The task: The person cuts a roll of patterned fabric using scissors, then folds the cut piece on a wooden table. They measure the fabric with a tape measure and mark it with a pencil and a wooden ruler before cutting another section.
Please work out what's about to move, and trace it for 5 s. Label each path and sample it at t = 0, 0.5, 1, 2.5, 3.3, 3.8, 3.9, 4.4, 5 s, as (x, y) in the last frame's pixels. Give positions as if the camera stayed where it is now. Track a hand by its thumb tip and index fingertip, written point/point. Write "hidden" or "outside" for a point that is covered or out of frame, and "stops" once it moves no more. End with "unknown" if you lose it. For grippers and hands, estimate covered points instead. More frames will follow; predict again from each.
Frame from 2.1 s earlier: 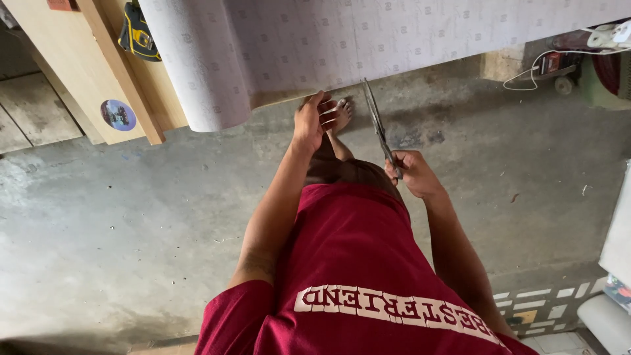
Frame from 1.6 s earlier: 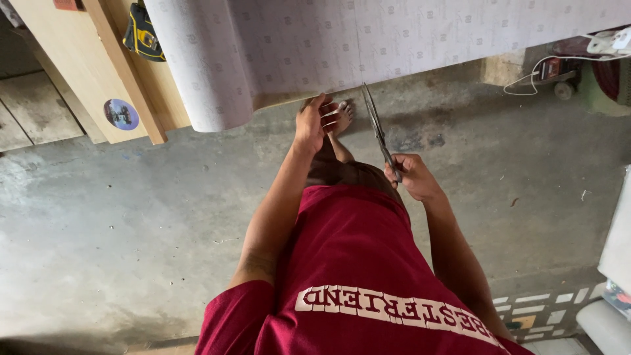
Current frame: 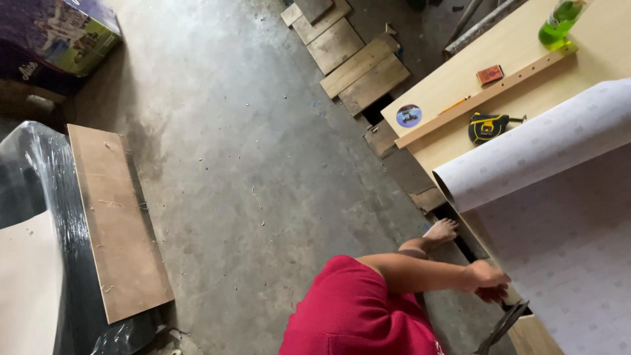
large metal scissors: hidden hidden hidden (490, 332) (517, 314) stops
roll of patterned grey fabric: (537, 148) (552, 143) (557, 151) (504, 152) (515, 156) (514, 158) stops
left hand: (511, 280)/(507, 291) (520, 283)/(514, 293) (473, 237)/(472, 245) (482, 224)/(477, 224) (534, 290)/(516, 288) stops

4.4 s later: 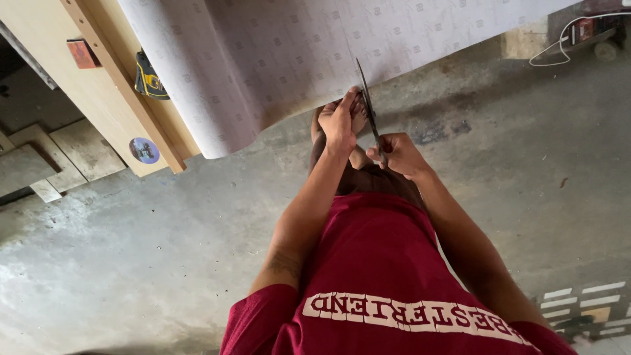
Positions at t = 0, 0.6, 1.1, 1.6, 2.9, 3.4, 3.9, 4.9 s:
large metal scissors: (371, 112) (370, 112) (369, 112) (367, 105) (362, 87) (358, 74) (357, 67) (352, 48)
roll of patterned grey fabric: (193, 77) (194, 80) (194, 81) (192, 77) (189, 76) (186, 74) (184, 71) (179, 63)
left hand: (354, 89)/(351, 98) (352, 89)/(350, 100) (344, 89)/(347, 104) (341, 95)/(345, 111) (340, 97)/(343, 111) stops
right hand: (364, 149)/(381, 159) (362, 148)/(380, 159) (358, 151)/(382, 160) (355, 142)/(382, 150) (357, 126)/(372, 132) (347, 113)/(371, 121) (346, 105)/(369, 115) (359, 93)/(367, 99)

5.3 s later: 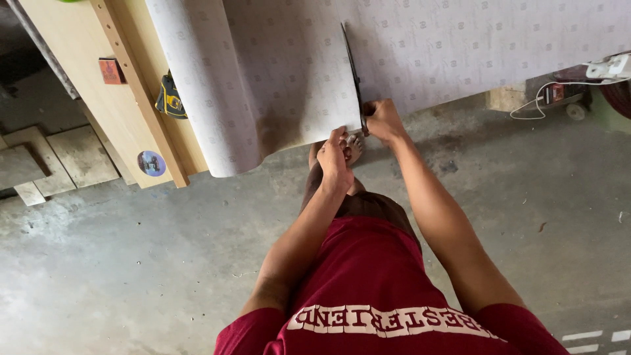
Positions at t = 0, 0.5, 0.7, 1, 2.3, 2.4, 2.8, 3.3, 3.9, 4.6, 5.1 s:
large metal scissors: (357, 81) (356, 75) (354, 65) (354, 64) (350, 38) (349, 37) (349, 26) (348, 14) (344, 1) outside outside
roll of patterned grey fabric: (205, 87) (202, 82) (202, 81) (201, 80) (201, 73) (200, 73) (201, 69) (198, 63) (197, 57) (194, 55) (194, 52)
right hand: (362, 115)/(361, 123) (359, 109)/(361, 118) (356, 101)/(358, 109) (356, 100)/(359, 107) (347, 79)/(349, 81) (347, 79)/(350, 81) (348, 68)/(350, 72) (350, 57)/(352, 63) (345, 43)/(348, 48) (345, 38)/(352, 47) (341, 31)/(348, 39)

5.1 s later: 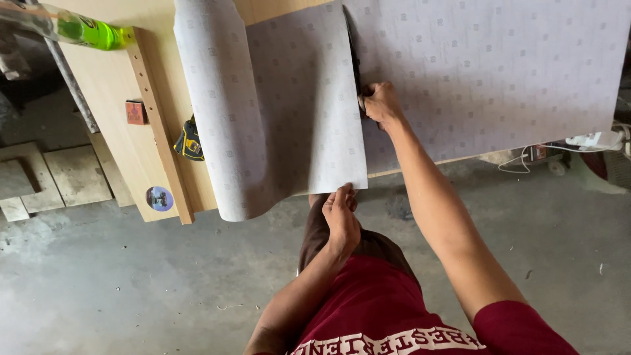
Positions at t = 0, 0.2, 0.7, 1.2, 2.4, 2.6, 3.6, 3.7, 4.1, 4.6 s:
large metal scissors: (357, 64) (356, 61) (352, 55) (359, 24) (190, 156) (193, 155) (196, 165) stops
roll of patterned grey fabric: (222, 110) (222, 107) (222, 104) (221, 105) (222, 84) stops
patterned grey fabric piece: hidden hidden (488, 77) (488, 77) (488, 77) (488, 77) (495, 65) (487, 63) (497, 63) (576, 5)
left hand: (350, 184)/(348, 195) (349, 184)/(348, 195) (350, 182)/(349, 193) (340, 181)/(351, 195) (198, 180)/(187, 173) (198, 168)/(182, 169) (411, 173)/(409, 165) (408, 178)/(411, 165) (397, 175)/(406, 151) (389, 152)/(398, 147)
right hand: (353, 96)/(359, 103) (352, 92)/(359, 99) (349, 87)/(356, 92) (342, 60)/(364, 76) (425, 206)/(427, 205) (443, 197)/(439, 203) (570, 125)/(566, 143) (589, 117)/(587, 139) (601, 120)/(612, 138) outside

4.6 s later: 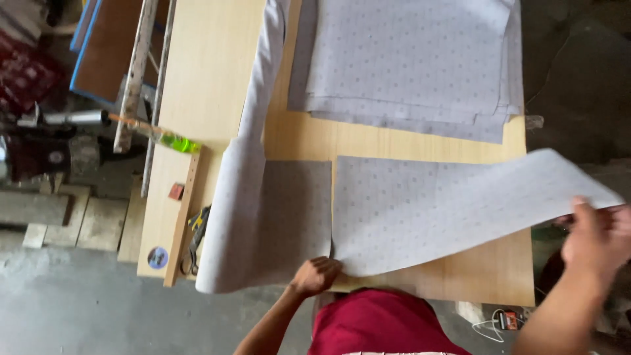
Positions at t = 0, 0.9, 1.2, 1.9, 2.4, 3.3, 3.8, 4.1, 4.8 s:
patterned grey fabric piece: (454, 205) (452, 39) outside (410, 58) (408, 56) (389, 49) (383, 52) (379, 53) (377, 54)
stack of grey fabric sheets: (409, 61) (409, 61) (409, 61) (409, 61) (409, 61) (409, 61) (548, 22) (526, 45) (489, 59)
left hand: (332, 268)/(339, 266) outside outside (345, 79)/(342, 66) (342, 87)/(307, 84) (408, 91)/(394, 70) (401, 103)/(394, 70) stops
right hand: (577, 203)/(586, 202) outside outside (493, 94)/(513, 91) (473, 89)/(505, 79) (433, 53)/(439, 62) (524, 62)/(527, 64) (533, 74)/(545, 74) (495, 68)/(522, 67)

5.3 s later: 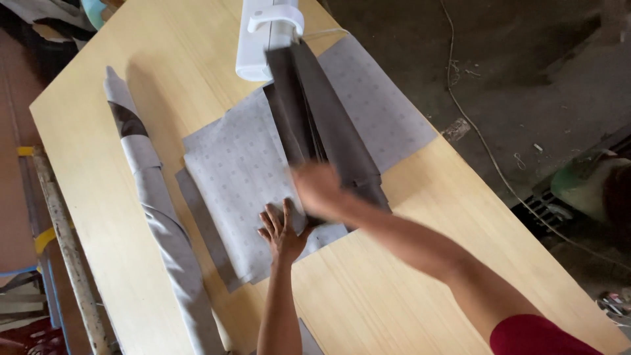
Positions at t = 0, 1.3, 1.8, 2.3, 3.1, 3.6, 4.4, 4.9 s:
roll of patterned grey fabric: (163, 222) (163, 222) (163, 222) (163, 222) (163, 222) (163, 222) outside outside
patterned grey fabric piece: (254, 182) (277, 202) stops
stack of grey fabric sheets: (330, 128) (365, 174) stops
left hand: (311, 229)/(284, 203) outside outside outside outside outside outside outside
right hand: (296, 182)/(295, 179) (447, 346)/(457, 326) outside outside outside outside outside outside

